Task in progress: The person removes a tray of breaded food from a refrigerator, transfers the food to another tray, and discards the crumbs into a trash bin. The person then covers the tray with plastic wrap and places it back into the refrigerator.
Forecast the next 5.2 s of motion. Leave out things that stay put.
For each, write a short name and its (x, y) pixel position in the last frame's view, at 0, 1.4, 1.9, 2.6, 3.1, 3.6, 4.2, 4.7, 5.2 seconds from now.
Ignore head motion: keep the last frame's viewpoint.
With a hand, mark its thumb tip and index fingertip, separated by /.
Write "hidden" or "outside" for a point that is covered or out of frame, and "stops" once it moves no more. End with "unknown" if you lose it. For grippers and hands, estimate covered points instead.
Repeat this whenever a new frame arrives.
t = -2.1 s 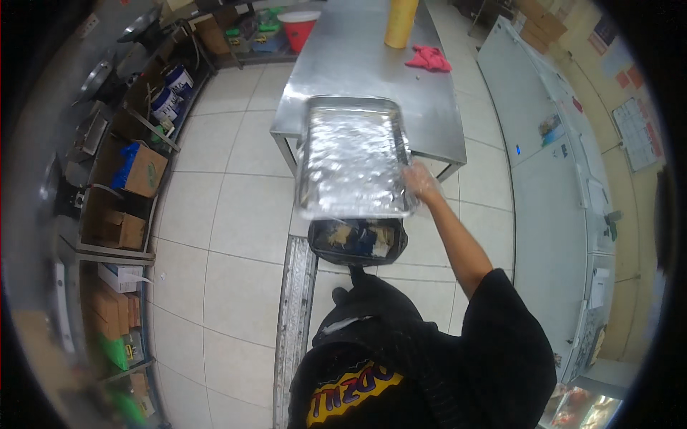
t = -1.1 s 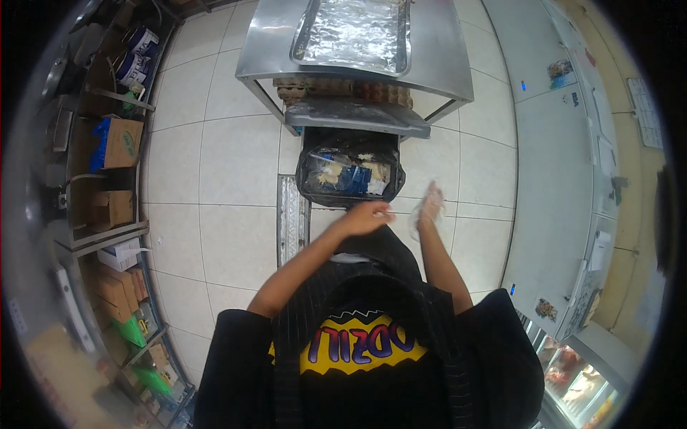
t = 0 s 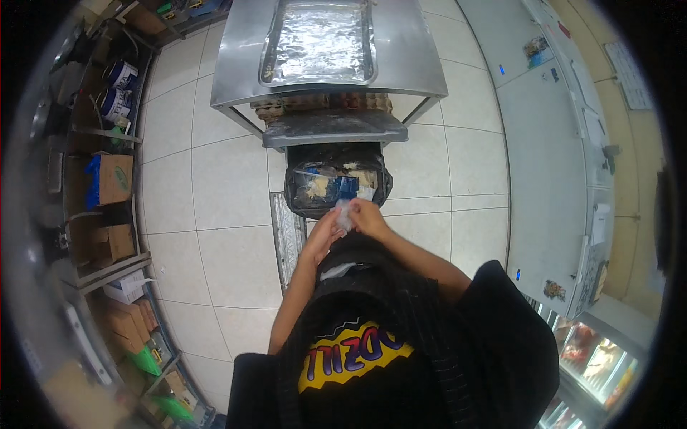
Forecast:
metal tray of breaded food: hidden (601, 286) (601, 286) (601, 282) (591, 279) (588, 278) (572, 273) (557, 184) (541, 105)
left hand: (330, 206)/(339, 205) (446, 161)/(435, 166) (525, 189)/(513, 186) (552, 195)/(546, 191) (589, 228)/(583, 227) (595, 277)/(585, 275) (575, 299)/(563, 292) (556, 232)/(545, 221) (527, 109)/(523, 116)
right hand: (350, 210)/(351, 202) (499, 266)/(492, 267) (541, 254)/(536, 253) (597, 282)/(593, 278) (581, 293)/(576, 287) (579, 293)/(574, 285) (575, 256)/(567, 253) (553, 153)/(547, 161) (550, 104)/(543, 111)

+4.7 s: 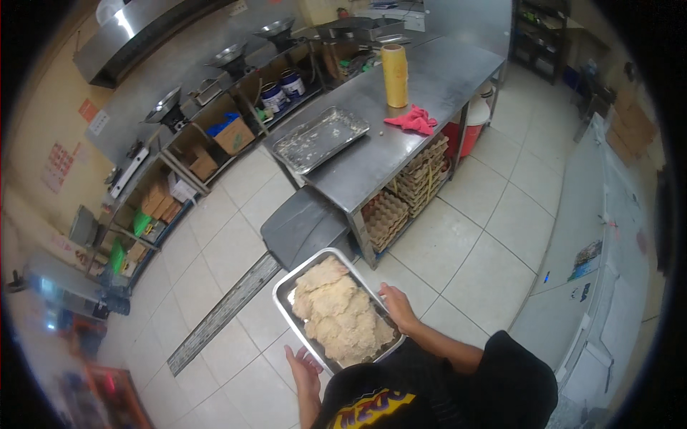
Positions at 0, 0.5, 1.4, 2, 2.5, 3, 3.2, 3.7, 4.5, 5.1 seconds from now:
metal tray of breaded food: (339, 311) (412, 226) (462, 115) (449, 97) stops
yellow plastic wrap roll: (395, 76) (395, 76) (395, 76) (383, 84) (396, 83) (411, 83) (416, 77) stops
left hand: (286, 344)/(309, 342) (370, 217)/(378, 232) (445, 121)/(444, 133) (385, 56)/(373, 62) (384, 75)/(385, 87) (394, 84)/(399, 95) (399, 79)/(403, 89) (409, 72)/(402, 71) (395, 25)/(392, 30) (472, 90)/(472, 92)
right hand: (380, 286)/(376, 297) (465, 247)/(449, 254) (480, 120)/(478, 127) (465, 91)/(464, 98) (459, 103)/(459, 107) (430, 67)/(427, 66) (422, 68)/(416, 64) (408, 57)/(407, 57) (423, 20)/(421, 21) (489, 77)/(487, 78)

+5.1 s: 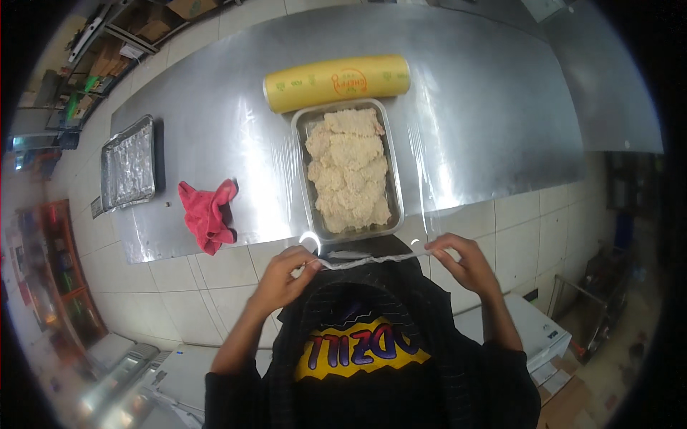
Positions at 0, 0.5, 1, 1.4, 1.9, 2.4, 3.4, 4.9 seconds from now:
metal tray of breaded food: (348, 169) (348, 169) (350, 169) (347, 164) (354, 157) (357, 158) (440, 71) (321, 326)
yellow plastic wrap roll: (337, 83) (337, 83) (337, 83) (337, 83) (337, 83) (340, 102) (348, 146) hidden
left hand: (317, 263)/(315, 264) (317, 242)/(317, 237) (312, 183)/(304, 168) (310, 153)/(296, 150) (287, 138)/(301, 143) (298, 135)/(299, 119) (343, 167)/(329, 128) (257, 419)/(262, 370)
right hand: (436, 252)/(435, 247) (407, 224)/(406, 219) (401, 175)/(405, 160) (387, 132)/(401, 130) (402, 127)/(383, 132) (424, 127)/(398, 132) (514, 94)/(489, 83) (440, 394)/(418, 318)

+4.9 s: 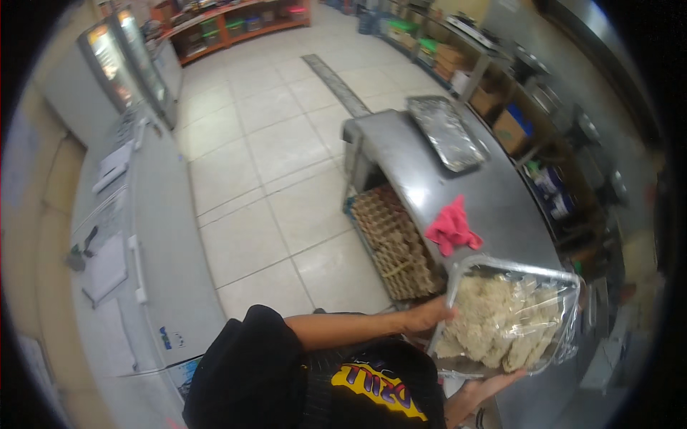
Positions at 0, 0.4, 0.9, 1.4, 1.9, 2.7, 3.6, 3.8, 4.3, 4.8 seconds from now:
metal tray of breaded food: (505, 319) (315, 156) (275, 143) (282, 144) (278, 161) (150, 117) hidden hidden hidden hidden
glass refrigerator door: (114, 66) (114, 66) (114, 66) (114, 66) (114, 66) (87, 72) outside outside outside outside
left hand: (457, 309)/(470, 300) (227, 184)/(259, 166) (207, 202)/(219, 177) (206, 204)/(223, 176) (208, 204)/(223, 179) (146, 167)/(134, 157) (79, 44)/(55, 76) unknown
right hand: (527, 370)/(520, 351) (485, 163)/(451, 149) (331, 111)/(316, 118) (321, 85)/(290, 93) (348, 124)/(326, 127) (112, 88)/(112, 87) (237, 18)/(230, 23) (255, 1)/(246, 8) outside/(256, 1) (272, 5)/(264, 7)

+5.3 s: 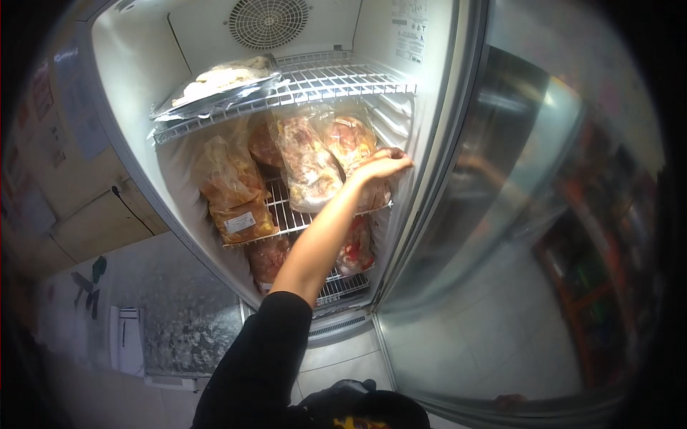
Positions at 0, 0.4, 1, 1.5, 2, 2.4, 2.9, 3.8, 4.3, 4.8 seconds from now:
glass refrigerator door: (521, 236) (549, 230) (563, 229) (463, 204) (297, 190) (360, 186) (389, 167) stops
glass refrigerator door: (530, 208) (530, 208) (530, 208) (530, 208) (530, 208) (530, 208) (530, 208) (602, 207) (597, 218) (583, 216)
left hand: (431, 156)/(430, 163) (426, 155)/(425, 159) (364, 350)/(358, 363) (289, 369)/(303, 361) (264, 290)/(251, 277) (312, 332)/(299, 317) (376, 404)/(371, 403) (380, 356)/(380, 359) (410, 328)/(407, 333) (434, 338)/(426, 342)
right hand: (529, 414)/(530, 410) (524, 400)/(522, 394) (509, 423)/(504, 409) (340, 414)/(348, 391) outside/(376, 423) outside (501, 309)/(494, 300) (585, 307)/(582, 298) (615, 312)/(610, 308) (614, 294)/(609, 291)

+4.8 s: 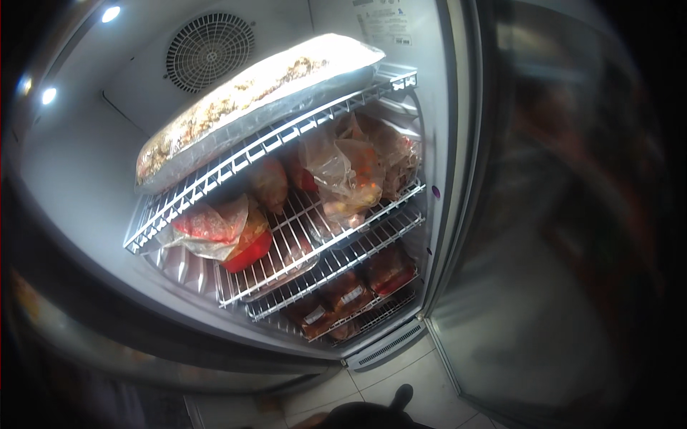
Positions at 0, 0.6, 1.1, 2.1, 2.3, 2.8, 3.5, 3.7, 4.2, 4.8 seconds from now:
glass refrigerator door: (118, 349) (118, 349) (118, 349) (147, 369) (123, 360) (256, 407) (391, 394) (388, 390) (397, 401) (382, 400)
glass refrigerator door: (553, 236) (521, 297) (492, 355) (305, 350) (250, 361) hidden hidden hidden hidden hidden
left hand: (335, 407)/(335, 406) (359, 347)/(365, 341) outside (99, 360)/(107, 346) (110, 375)/(121, 378) (132, 355)/(137, 353) (138, 346)/(150, 349) (214, 371)/(222, 371) (211, 356)/(213, 359) (222, 379)/(222, 380)
right hand: (592, 381)/(587, 372) (599, 385)/(594, 372) outside (251, 359)/(275, 337) (240, 409)/(253, 394) outside outside outside outside outside

